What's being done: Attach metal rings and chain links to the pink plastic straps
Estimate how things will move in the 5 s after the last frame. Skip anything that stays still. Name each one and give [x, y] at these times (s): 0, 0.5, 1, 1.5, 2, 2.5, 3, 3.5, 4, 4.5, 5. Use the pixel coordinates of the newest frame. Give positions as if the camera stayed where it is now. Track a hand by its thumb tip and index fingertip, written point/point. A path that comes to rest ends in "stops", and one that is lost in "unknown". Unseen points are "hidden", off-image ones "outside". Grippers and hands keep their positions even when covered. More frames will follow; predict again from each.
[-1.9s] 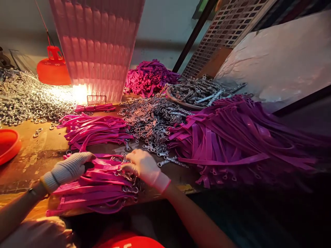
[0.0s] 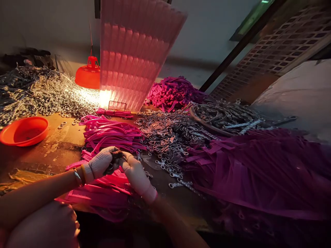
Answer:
pink plastic strap: hidden [113, 132] [106, 139] [106, 143] [110, 143] [111, 149] hidden hidden hidden hidden hidden
metal snap hook: [120, 156] [111, 152] [119, 157] [121, 159] [123, 159] [123, 164] hidden hidden hidden hidden hidden
metal snap hook: hidden hidden hidden hidden hidden hidden [161, 158] [157, 158] [120, 159] [119, 158] [121, 161]
left hand: [121, 153]/[120, 156] [114, 151]/[117, 150] [122, 160]/[129, 159] [117, 156]/[117, 163] [116, 165]/[118, 168] [115, 166]/[114, 171] [116, 156]/[115, 163] unknown
right hand: [123, 158]/[119, 152] [126, 133]/[124, 134] [123, 160]/[119, 160] [124, 160]/[122, 157] [126, 158]/[124, 154] [124, 170]/[125, 168] [159, 159]/[162, 161] [156, 159]/[154, 159] [119, 161]/[118, 155] [125, 157]/[120, 150] [125, 161]/[120, 162]

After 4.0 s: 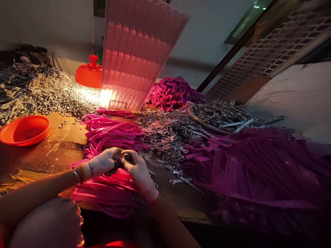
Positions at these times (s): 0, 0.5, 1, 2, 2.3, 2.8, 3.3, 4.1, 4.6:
pink plastic strap: hidden hidden hidden [107, 130] [105, 136] [98, 189] [116, 203] [116, 198] [116, 159]
metal snap hook: [124, 158] [123, 156] [125, 159] [112, 152] [110, 152] [115, 152] [124, 159] [125, 163] [138, 165]
left hand: [121, 165]/[124, 160] [122, 158]/[122, 163] [125, 160]/[122, 164] [117, 152]/[119, 149] [116, 147]/[117, 148] [116, 155]/[122, 151] [122, 161]/[119, 167] [119, 166]/[120, 170] [101, 159]/[106, 152]
right hand: [123, 159]/[121, 154] [129, 155]/[124, 149] [129, 159]/[124, 160] [115, 128]/[116, 131] [115, 158]/[113, 161] [117, 188]/[112, 189] [130, 162]/[124, 158] [125, 166]/[127, 162] [130, 170]/[137, 167]

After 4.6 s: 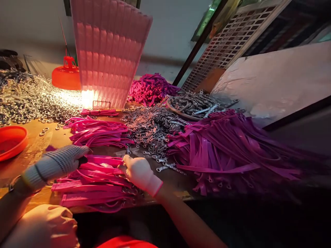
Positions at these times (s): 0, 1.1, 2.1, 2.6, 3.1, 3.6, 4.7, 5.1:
pink plastic strap: hidden hidden hidden hidden [105, 136] [86, 147] [79, 155] [87, 152]
metal snap hook: hidden [103, 156] [111, 160] [106, 150] [102, 152] [116, 158] [108, 160] [106, 162]
left hand: [87, 161]/[91, 154] [103, 168]/[111, 152] [112, 156]/[106, 166] [106, 149]/[104, 150] [107, 147]/[109, 151] [114, 160]/[117, 159] [104, 165]/[106, 167] [104, 165]/[105, 164]
right hand: [118, 167]/[124, 164] [105, 159]/[100, 153] [112, 160]/[109, 161] [107, 152]/[107, 156] [123, 136]/[123, 137] [122, 153]/[116, 159] [109, 166]/[110, 157] [108, 170]/[110, 165]

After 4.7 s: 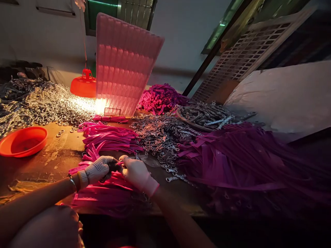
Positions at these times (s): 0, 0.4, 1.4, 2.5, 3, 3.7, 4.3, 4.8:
pink plastic strap: [93, 156] [100, 153] hidden hidden hidden hidden hidden hidden
metal snap hook: hidden hidden [139, 156] [118, 168] [116, 180] [134, 239] [125, 238] [123, 226]
left hand: [116, 167]/[117, 169] [115, 167]/[116, 167] [117, 163]/[123, 159] [114, 185]/[115, 192] [104, 196]/[117, 188] outside outside [129, 232]/[124, 240]
right hand: [120, 169]/[121, 160] [119, 173]/[121, 168] [138, 158]/[140, 154] [122, 172]/[112, 168] [116, 187]/[109, 176] [137, 235]/[131, 224] [129, 240]/[120, 219] [123, 225]/[119, 204]

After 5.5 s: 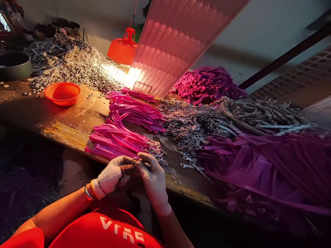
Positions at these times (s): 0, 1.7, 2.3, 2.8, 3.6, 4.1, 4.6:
pink plastic strap: hidden hidden hidden [138, 109] [148, 166] [117, 160] [94, 159]
metal snap hook: [136, 161] [119, 162] [169, 144] [172, 145] [148, 145] [124, 174] [105, 162]
left hand: [136, 165]/[135, 166] [120, 155]/[121, 165] [139, 123]/[143, 124] [148, 124]/[151, 123] [131, 153]/[134, 155] [101, 141]/[110, 141] unknown
right hand: [137, 162]/[137, 156] [119, 167]/[119, 167] [170, 145]/[169, 141] [174, 146]/[170, 144] [148, 144]/[139, 151] [127, 174]/[122, 173] [107, 167]/[105, 158]

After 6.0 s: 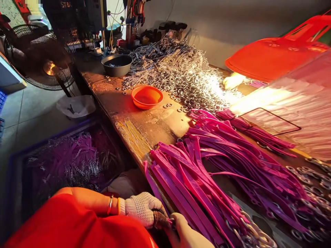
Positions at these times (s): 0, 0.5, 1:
pink plastic strap: [155, 189] [187, 225] [207, 176]
metal snap hook: [172, 221] [214, 222] [268, 223]
left hand: [174, 227]/[168, 223] [176, 225]/[177, 219] [147, 144]/[148, 139]

